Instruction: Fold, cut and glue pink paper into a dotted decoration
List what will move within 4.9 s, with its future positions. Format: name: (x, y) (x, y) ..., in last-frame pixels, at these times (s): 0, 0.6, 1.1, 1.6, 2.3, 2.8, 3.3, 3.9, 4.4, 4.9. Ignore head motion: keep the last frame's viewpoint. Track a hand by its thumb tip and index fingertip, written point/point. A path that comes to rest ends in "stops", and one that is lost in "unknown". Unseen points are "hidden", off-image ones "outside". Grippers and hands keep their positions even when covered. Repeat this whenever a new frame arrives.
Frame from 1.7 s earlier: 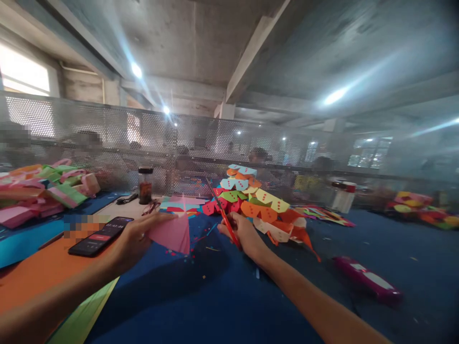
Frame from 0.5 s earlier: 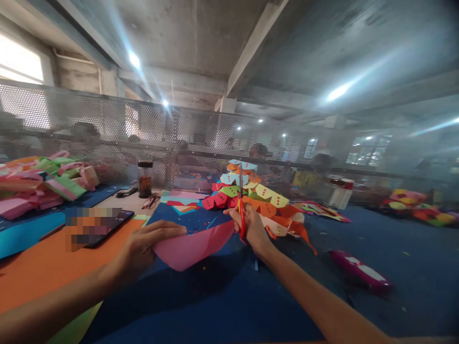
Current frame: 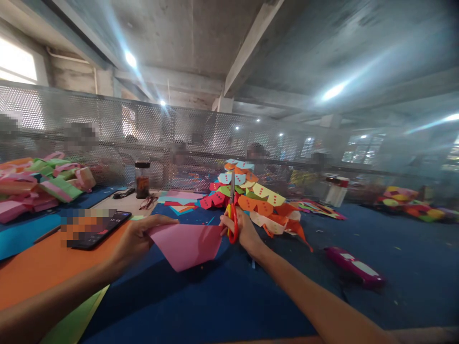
folded pink paper: (186, 245) (183, 227) (181, 226) (179, 222) (186, 234) (182, 284) stops
red and yellow scissors: (232, 209) (245, 201) (239, 207) (237, 207) (236, 208) (212, 213) (194, 226) (193, 222) (196, 223) (202, 230)
left hand: (168, 233)/(178, 225) (163, 233)/(176, 211) (156, 215)/(170, 212) (163, 220)/(164, 223) (153, 232)/(155, 239) (154, 260)/(159, 252) (201, 242)/(201, 255) (190, 233)/(183, 254) (193, 236)/(190, 257) (202, 246)/(199, 285)
right hand: (218, 214)/(225, 216) (228, 204)/(229, 209) (222, 212)/(225, 213) (223, 213)/(227, 214) (223, 214)/(228, 215) (212, 229)/(215, 217) (202, 239)/(198, 228) (214, 225)/(207, 219) (203, 226)/(191, 240) (205, 224)/(203, 239)

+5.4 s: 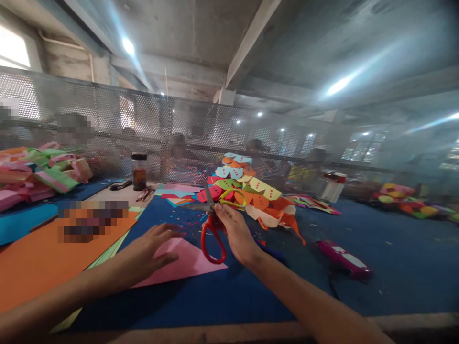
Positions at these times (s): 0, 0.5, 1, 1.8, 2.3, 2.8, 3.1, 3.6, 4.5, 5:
folded pink paper: (181, 262) (177, 259) (176, 261) (179, 260) (178, 270) (175, 263) (177, 268) (187, 265) (192, 268) (196, 270)
red and yellow scissors: (211, 210) (211, 210) (208, 214) (241, 243) (244, 258) (245, 267) (246, 270) (246, 273) (251, 284) (252, 281)
left hand: (180, 255)/(185, 238) (164, 261)/(164, 232) (163, 259)/(170, 243) (161, 257)/(164, 227) (159, 259)/(163, 229) (160, 250)/(160, 228) (162, 255)/(164, 235) (176, 289)/(191, 257) (173, 287)/(193, 268) (179, 282)/(201, 265)
right hand: (214, 203)/(207, 214) (214, 203)/(208, 215) (208, 206)/(208, 221) (236, 238)/(249, 249) (238, 254)/(253, 264) (239, 264)/(255, 275) (239, 269)/(254, 285) (239, 270)/(256, 283) (243, 277)/(262, 289) (246, 274)/(263, 285)

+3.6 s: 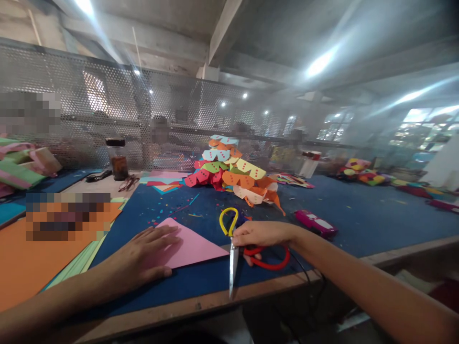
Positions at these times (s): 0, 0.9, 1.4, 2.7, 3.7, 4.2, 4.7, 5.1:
red and yellow scissors: (235, 246) (239, 254) (240, 252) (237, 255) (228, 256) (227, 257) (224, 258) (222, 260)
left hand: (170, 269)/(182, 238) (166, 268)/(185, 248) (172, 263)/(193, 245) (182, 263)/(201, 248) (184, 262)/(200, 248) (175, 251)/(192, 238) stops
right hand: (228, 244)/(244, 252) (233, 250)/(249, 257) (234, 246)/(249, 254) (232, 250)/(246, 259) (225, 250)/(239, 261) (225, 250)/(239, 261) (221, 253)/(236, 262) (219, 256)/(230, 266)

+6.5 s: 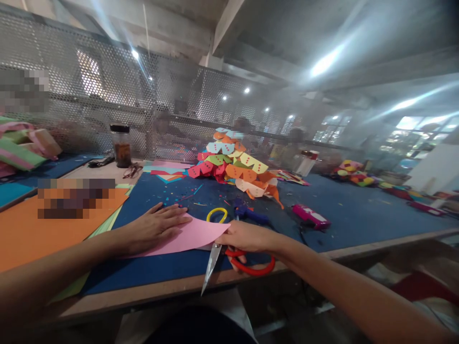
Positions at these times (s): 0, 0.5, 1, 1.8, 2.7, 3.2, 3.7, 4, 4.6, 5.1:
folded pink paper: (186, 236) (185, 236) (179, 234) (180, 233) (174, 232) (179, 231) (184, 231) (185, 230) stops
red and yellow scissors: (217, 248) (214, 248) (208, 248) (207, 247) (213, 247) (218, 245) (209, 249) (208, 250) (201, 249) (199, 249)
left hand: (178, 229)/(191, 220) (181, 229)/(192, 220) (174, 225)/(184, 214) (176, 224)/(186, 214) (133, 248)/(148, 233) (160, 228)/(172, 219) (169, 233)/(185, 224) stops
right hand: (213, 242)/(209, 248) (213, 243)/(204, 245) (205, 242)/(198, 241) (204, 243)/(197, 242) (209, 241)/(198, 238) (213, 241)/(203, 237) (206, 243)/(198, 246) (207, 243)/(200, 248) (201, 242)/(196, 251) (199, 242)/(192, 250)

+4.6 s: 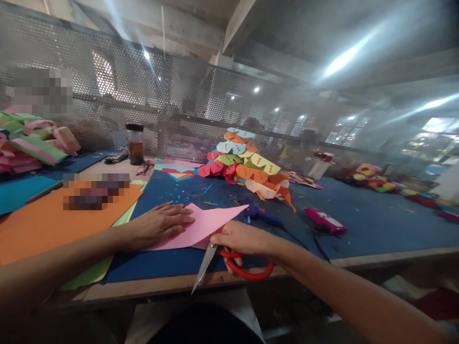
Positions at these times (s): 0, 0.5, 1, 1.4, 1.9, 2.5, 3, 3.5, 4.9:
folded pink paper: (197, 226) (196, 226) (194, 225) (194, 223) (194, 224) (190, 222) (189, 220) (188, 218) (187, 216)
red and yellow scissors: (213, 247) (211, 248) (206, 248) (201, 248) (199, 250) (192, 248) (187, 248) (184, 250) (174, 250)
left hand: (184, 229)/(196, 222) (183, 228)/(196, 220) (182, 226)/(193, 218) (182, 226)/(194, 218) (182, 225)/(194, 219) (181, 223)/(191, 215) (181, 222)/(191, 215) (178, 221)/(190, 216) (174, 219)/(185, 213)
right hand: (213, 241)/(208, 250) (211, 241)/(204, 249) (207, 242)/(201, 250) (203, 242)/(199, 252) (201, 243)/(206, 249) (196, 242)/(200, 249) (191, 243)/(197, 252) (187, 241)/(192, 254) (179, 244)/(186, 260)

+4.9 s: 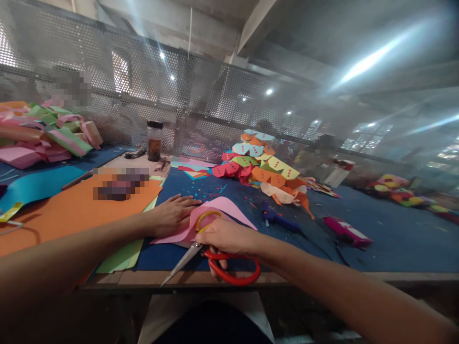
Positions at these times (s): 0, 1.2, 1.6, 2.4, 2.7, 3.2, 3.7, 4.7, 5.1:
left hand: (192, 217)/(202, 211) (195, 217)/(203, 210) (195, 216)/(203, 209) (193, 218)/(202, 210) (192, 219)/(200, 204) (186, 230)/(195, 209) (177, 238)/(193, 206) stops
right hand: (201, 241)/(209, 259) (196, 242)/(208, 260) (195, 242)/(204, 256) (194, 243)/(203, 258) (194, 242)/(202, 256) (193, 243)/(199, 255) stops

